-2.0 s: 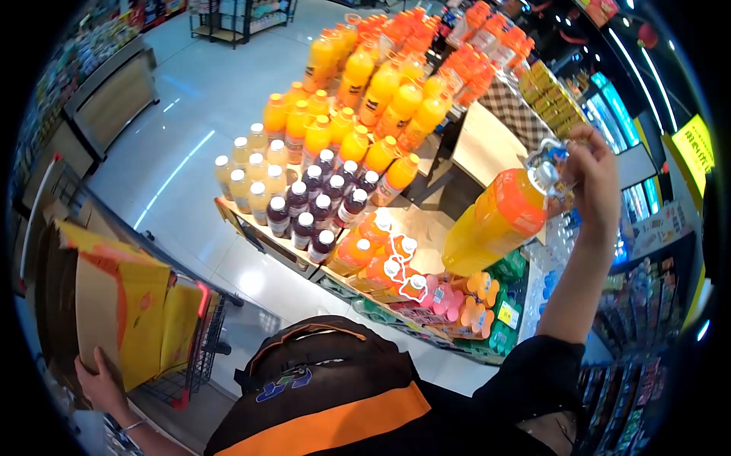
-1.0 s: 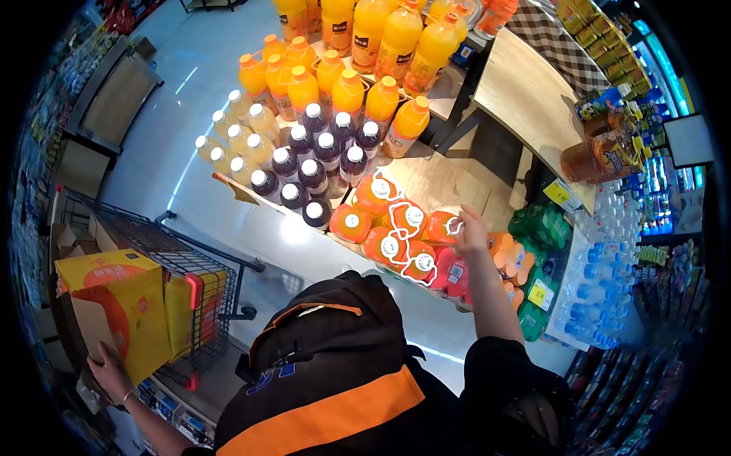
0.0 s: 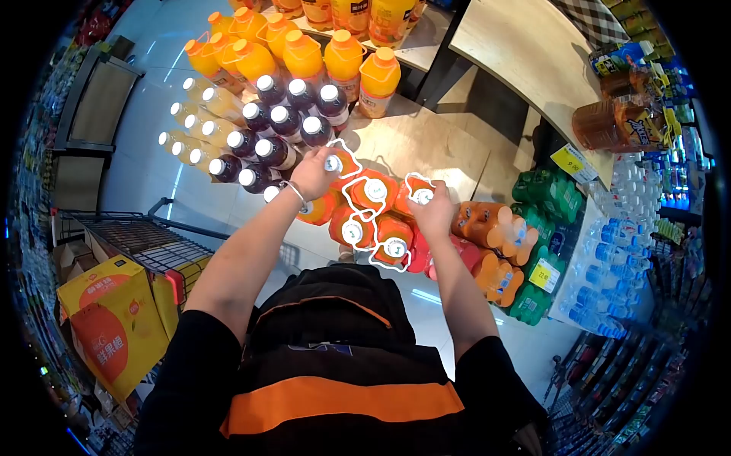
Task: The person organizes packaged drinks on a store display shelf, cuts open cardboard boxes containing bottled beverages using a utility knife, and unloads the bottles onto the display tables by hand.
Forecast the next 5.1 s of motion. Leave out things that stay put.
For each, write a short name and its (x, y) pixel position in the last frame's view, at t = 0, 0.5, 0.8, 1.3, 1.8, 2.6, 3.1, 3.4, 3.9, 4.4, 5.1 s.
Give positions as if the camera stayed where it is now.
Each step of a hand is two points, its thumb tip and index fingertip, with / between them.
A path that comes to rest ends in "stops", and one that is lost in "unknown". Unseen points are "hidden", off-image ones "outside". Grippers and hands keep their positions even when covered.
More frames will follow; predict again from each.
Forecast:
yellow cardboard drink box: (112, 325) (112, 325) (112, 325) (112, 325) (104, 329) (114, 323) (116, 325) (115, 327) (111, 323) (121, 312) (122, 319)
orange juice bottle with white handle: hidden hidden hidden hidden hidden (90, 359) (92, 343) (80, 383) hidden hidden (325, 128)
left hand: (339, 178)/(335, 150) (326, 177)/(322, 155) (330, 179)/(326, 154) (251, 233)/(240, 207) (99, 399)/(93, 392) (119, 383)/(120, 386) (123, 379)/(113, 380) (119, 377)/(112, 384) (119, 378)/(109, 384) (114, 366)/(108, 371) (113, 364)/(109, 371)
right hand: (409, 197)/(431, 184) (401, 206)/(424, 191) (405, 204)/(430, 190) (353, 122)/(353, 68) outside (93, 323)/(93, 313) (85, 313)/(82, 306) (65, 349)/(65, 340) unknown

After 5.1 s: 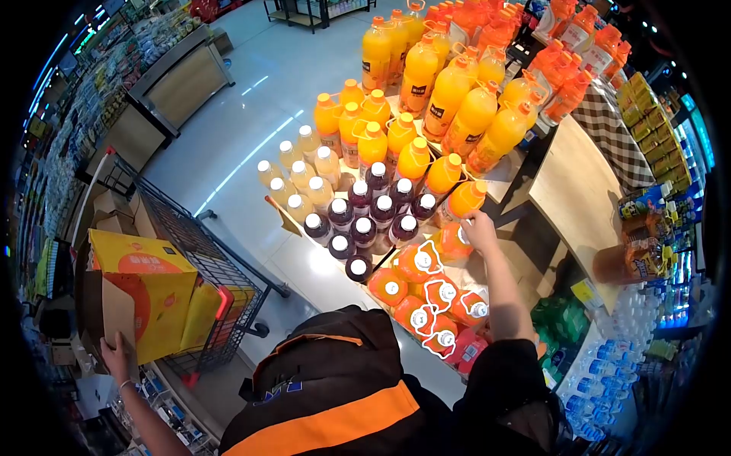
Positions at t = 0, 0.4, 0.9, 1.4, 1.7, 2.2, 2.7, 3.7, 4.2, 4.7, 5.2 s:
yellow cardboard drink box: (135, 296) (138, 296) (138, 298) (110, 300) (107, 313) (115, 328) (91, 321) (137, 291) (135, 296) (139, 293) (106, 313)
orange juice bottle with white handle: (453, 241) (437, 239) (427, 236) hidden hidden hidden hidden (437, 239) stops
orange juice bottle with white handle: (110, 347) (110, 347) (110, 347) (110, 347) (110, 347) (151, 327) hidden (525, 278) (466, 271) hidden hidden
left hand: (116, 334)/(102, 335) (116, 334)/(105, 335) (119, 337)/(111, 328) (124, 339)/(114, 336) (128, 348)/(119, 347) (136, 362)/(119, 351) (117, 348)/(79, 347) (118, 313)/(96, 323) (117, 317)/(98, 321) (118, 324)/(101, 322) (127, 343)/(117, 345)
right hand: (461, 224)/(464, 220) (439, 223)/(441, 219) (423, 237)/(427, 227) (273, 242)/(272, 228) (102, 323)/(101, 314) (132, 280)/(134, 273) unknown

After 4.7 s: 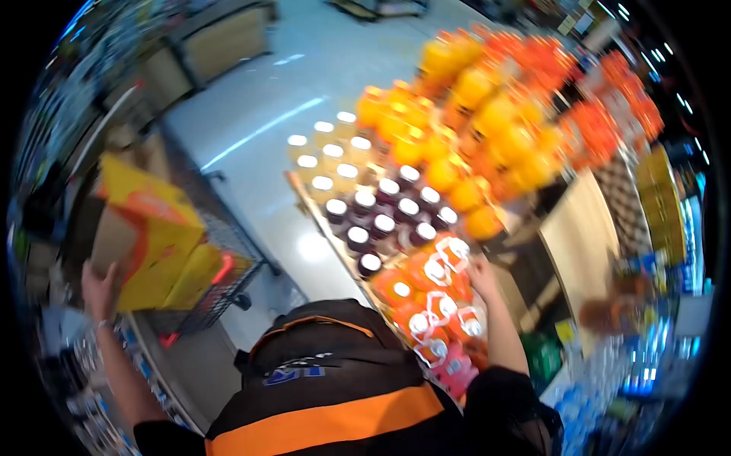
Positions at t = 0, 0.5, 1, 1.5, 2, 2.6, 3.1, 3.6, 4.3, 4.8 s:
yellow cardboard drink box: (139, 237) (88, 255) (92, 257) (85, 257) (94, 256) (86, 262) (96, 251) (93, 248) (75, 261) (106, 257)
orange juice bottle with white handle: hidden (95, 261) (132, 252) (129, 248) (128, 255) (127, 256) (128, 255) (107, 252) (59, 270) (66, 333)
left hand: (110, 266)/(91, 259) (117, 288)/(105, 288) (119, 310)/(108, 297) (114, 312)/(105, 300) (120, 306)/(110, 289) (113, 311)/(103, 293) (120, 303)/(107, 287) (113, 286)/(76, 256) (111, 285)/(66, 262) (110, 288)/(92, 261)
right hand: (467, 267)/(471, 266) (100, 257)/(90, 246) (124, 234)/(128, 222) (124, 238)/(127, 226) (125, 246)/(128, 233) (118, 244)/(120, 233) (120, 241)/(121, 230) (102, 249)/(103, 236) (50, 264)/(55, 249) unknown

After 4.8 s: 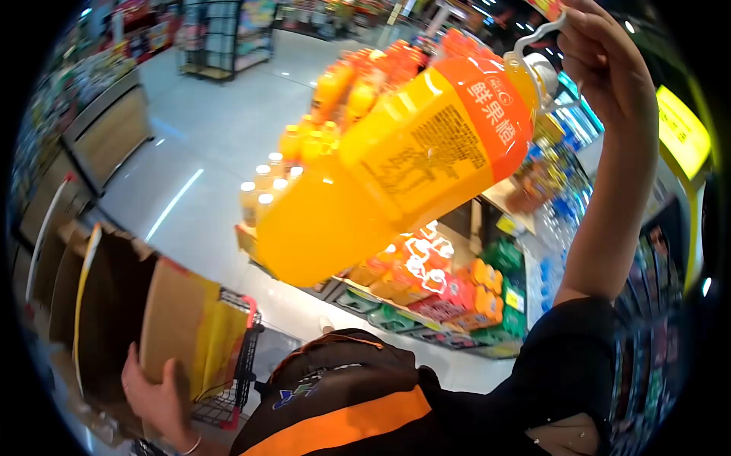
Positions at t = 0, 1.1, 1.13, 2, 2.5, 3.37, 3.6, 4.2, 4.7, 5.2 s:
yellow cardboard drink box: (148, 331) (155, 316) (157, 317) (143, 350) (142, 359) (138, 374) (157, 372) (137, 361) (180, 310) (175, 312)
orange juice bottle with white handle: (400, 165) (451, 242) (450, 241) hidden hidden hidden hidden hidden (442, 237) (442, 237)
orange juice bottle with white handle: hidden hidden hidden (160, 367) hidden hidden hidden (185, 317) (520, 201) (473, 209)
left hand: (167, 368)/(129, 346) (157, 368)/(140, 368) (159, 369)/(142, 368) (209, 387)/(199, 390) (206, 399)/(198, 400) (215, 398)/(210, 399) (230, 393)/(221, 394) (218, 402)/(169, 383) (199, 381)/(175, 371) (195, 380)/(174, 374)
right hand: (575, 7)/(560, 2) (464, 221)/(463, 222) (463, 221)/(461, 222) (193, 355)/(177, 352) (158, 334)/(156, 327) (150, 340)/(146, 328) (150, 344)/(150, 330) (426, 25)/(426, 13) (549, 157)/(550, 151) (480, 197)/(480, 196)

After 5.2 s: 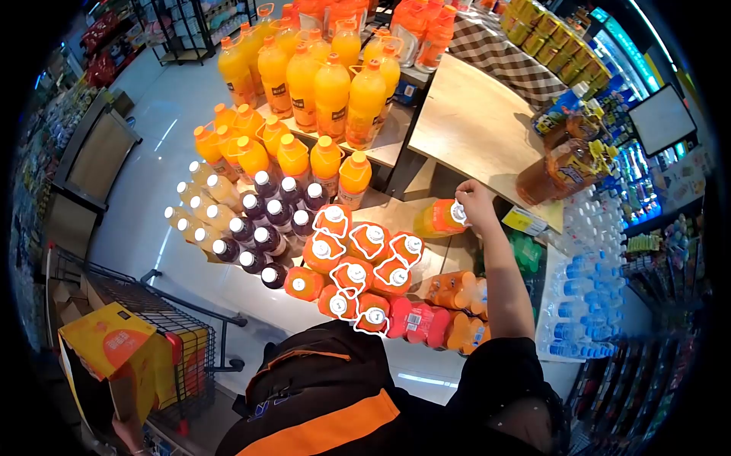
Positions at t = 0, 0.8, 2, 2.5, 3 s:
yellow cardboard drink box: (112, 365) (118, 361) hidden outside hidden
orange juice bottle with white handle: (441, 218) (360, 202) hidden hidden hidden
right hand: (455, 195)/(456, 192) (362, 172)/(363, 175) (251, 393)/(253, 385) (226, 418)/(224, 412) (203, 382)/(204, 378)

